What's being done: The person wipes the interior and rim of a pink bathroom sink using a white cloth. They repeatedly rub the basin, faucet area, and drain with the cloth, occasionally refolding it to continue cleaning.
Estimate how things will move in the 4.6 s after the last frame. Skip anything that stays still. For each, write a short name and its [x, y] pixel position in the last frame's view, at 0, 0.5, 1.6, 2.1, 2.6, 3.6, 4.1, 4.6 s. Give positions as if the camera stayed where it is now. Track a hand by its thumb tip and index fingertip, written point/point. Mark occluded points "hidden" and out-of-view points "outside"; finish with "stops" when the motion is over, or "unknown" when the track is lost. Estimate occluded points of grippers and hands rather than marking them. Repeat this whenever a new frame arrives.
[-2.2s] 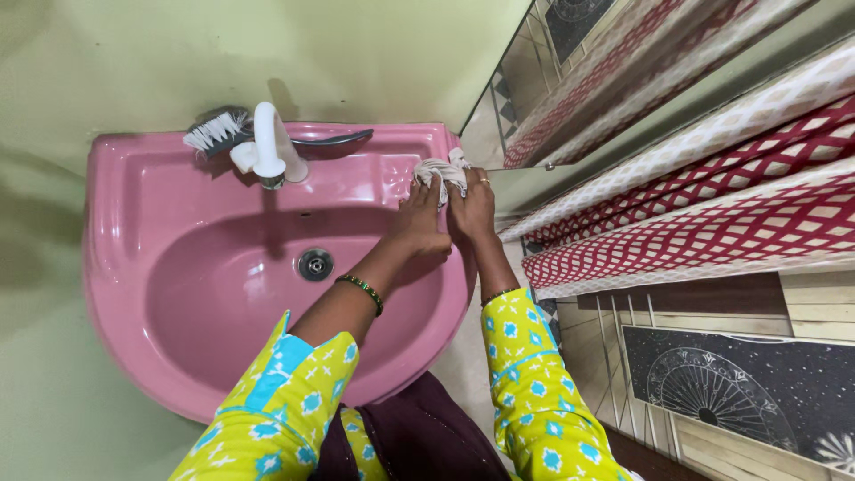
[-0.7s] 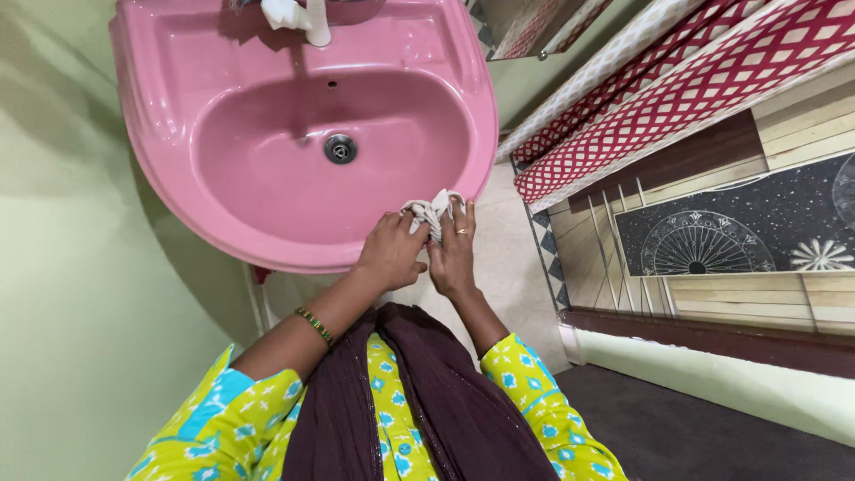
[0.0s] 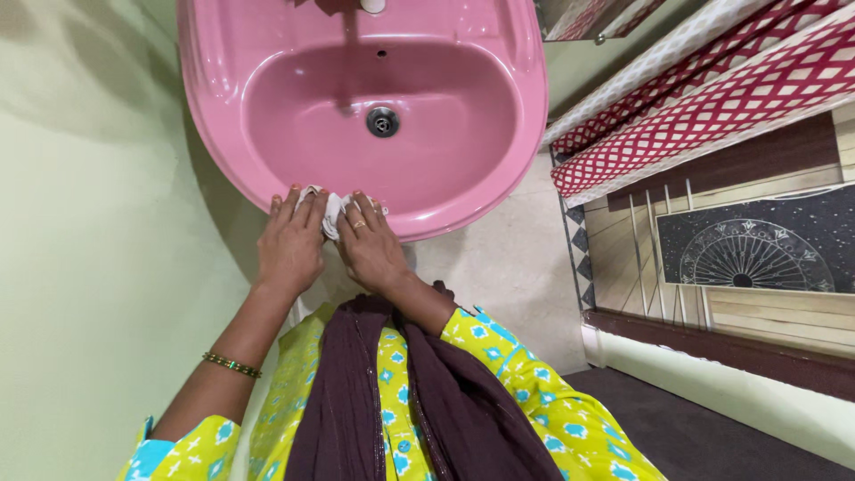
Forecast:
white cloth: [333, 214] [450, 208] [426, 216] [298, 229] [229, 157] [266, 182] [403, 197] [404, 181]
left hand: [319, 235]/[321, 187] [431, 265]/[428, 208] [385, 241]/[402, 216] [302, 249]/[276, 225] [255, 168]/[212, 152] [326, 212]/[297, 192] [433, 215]/[397, 205] [425, 206]/[390, 191]
right hand: [343, 242]/[341, 212] [477, 215]/[483, 183] [448, 229]/[442, 195] [333, 266]/[313, 226] [263, 212]/[253, 169] [336, 222]/[327, 216] [442, 174]/[439, 155] [427, 165]/[441, 130]

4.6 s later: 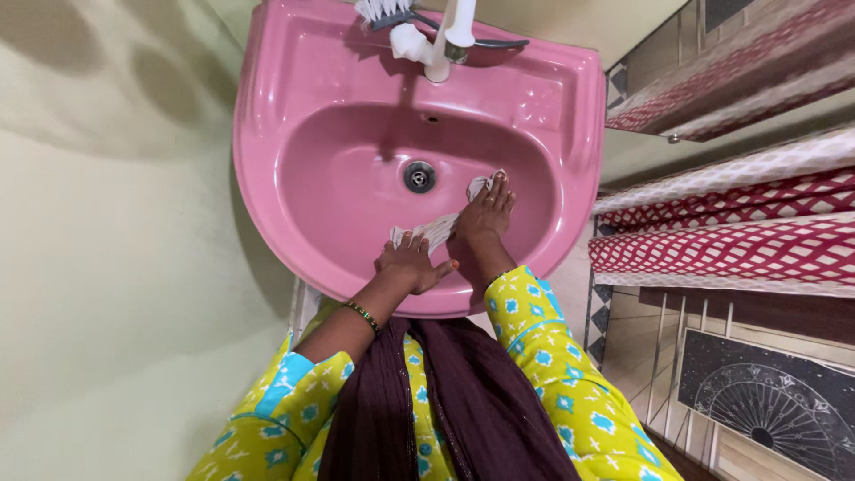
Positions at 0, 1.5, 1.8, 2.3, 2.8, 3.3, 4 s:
white cloth: [440, 228] [444, 230] [444, 226] [371, 187] [339, 189] [413, 237] [326, 242]
left hand: [454, 263]/[423, 236] [451, 270]/[433, 243] [445, 264]/[421, 232] [370, 233]/[340, 192] [347, 232]/[339, 203] [387, 265]/[378, 258] [303, 220]/[296, 234]
right hand: [467, 215]/[489, 184] [469, 222]/[481, 214] [470, 220]/[493, 201] [391, 183]/[430, 158] [342, 212]/[331, 173] [461, 239]/[459, 225] [339, 264]/[344, 261]

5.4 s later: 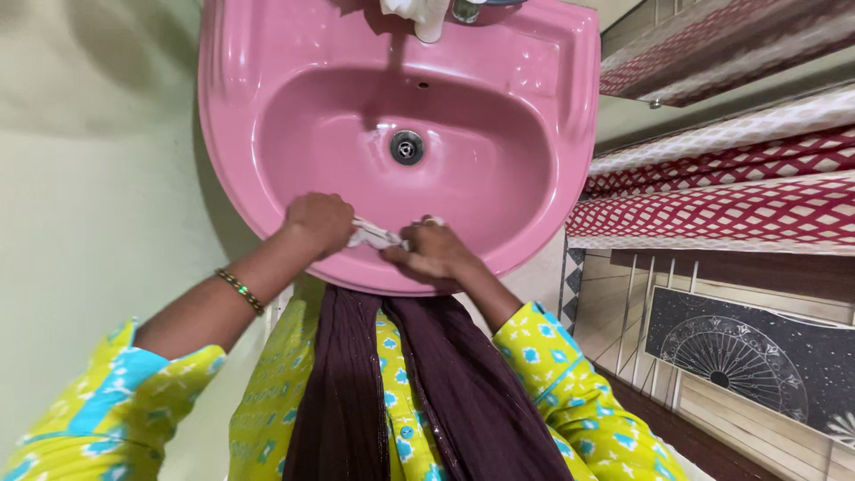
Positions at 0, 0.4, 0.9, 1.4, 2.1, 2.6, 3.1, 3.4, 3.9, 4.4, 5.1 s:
white cloth: [375, 237] [320, 219] [485, 240] [500, 225] [293, 192] [371, 232] [435, 203] [396, 187] [314, 161] [278, 200] [243, 2]
left hand: [354, 231]/[336, 226] [310, 218]/[292, 205] [470, 267]/[437, 272] [480, 267]/[476, 246] [266, 189]/[265, 179] [360, 239]/[336, 240] [426, 226]/[410, 210] [393, 222]/[364, 185] [323, 223]/[305, 213] [301, 236]/[264, 200] [283, 82]/[240, 8]
right hand: [390, 254]/[409, 250] [337, 257]/[342, 250] [520, 246]/[510, 220] [538, 225]/[538, 215] [319, 253]/[317, 223] [418, 253]/[409, 241] [475, 182]/[487, 152] [424, 179]/[452, 138] [310, 192]/[304, 134] [317, 220]/[279, 189] [252, 6]/outside

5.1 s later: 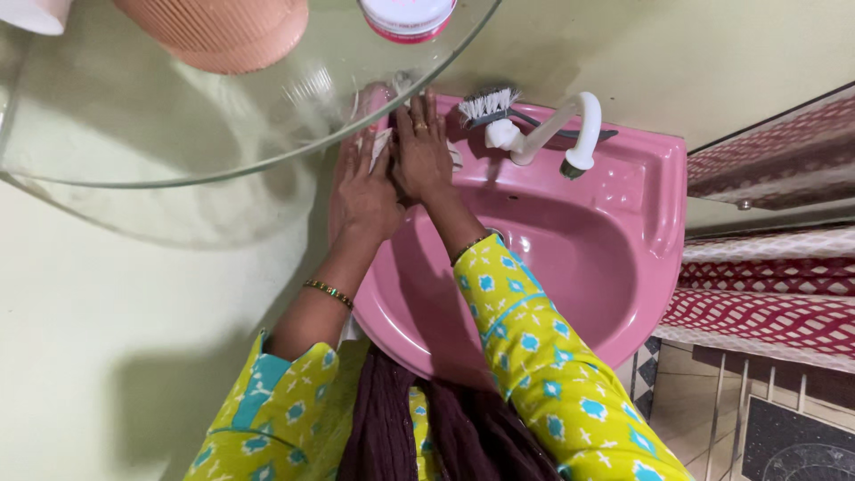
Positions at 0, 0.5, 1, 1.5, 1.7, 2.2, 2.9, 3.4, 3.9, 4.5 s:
white cloth: [387, 139] [433, 151] [514, 187] [542, 192] [571, 200] [588, 189] [596, 177] [630, 197] [660, 234] [650, 193]
left hand: [406, 199]/[385, 143] [424, 202]/[414, 138] [488, 233]/[479, 159] [513, 246]/[511, 173] [526, 247]/[529, 180] [557, 227]/[570, 166] [548, 232]/[567, 171] [591, 258]/[604, 193] [625, 226]/[644, 214] [621, 260]/[632, 204]
right hand: [392, 141]/[402, 99] [432, 165]/[454, 136] [550, 203]/[570, 188] [557, 194]/[577, 169] [597, 207]/[617, 186] [613, 187]/[633, 168] [578, 182]/[582, 154] [638, 209]/[681, 184] [675, 251]/[698, 242] [653, 198]/[679, 183]

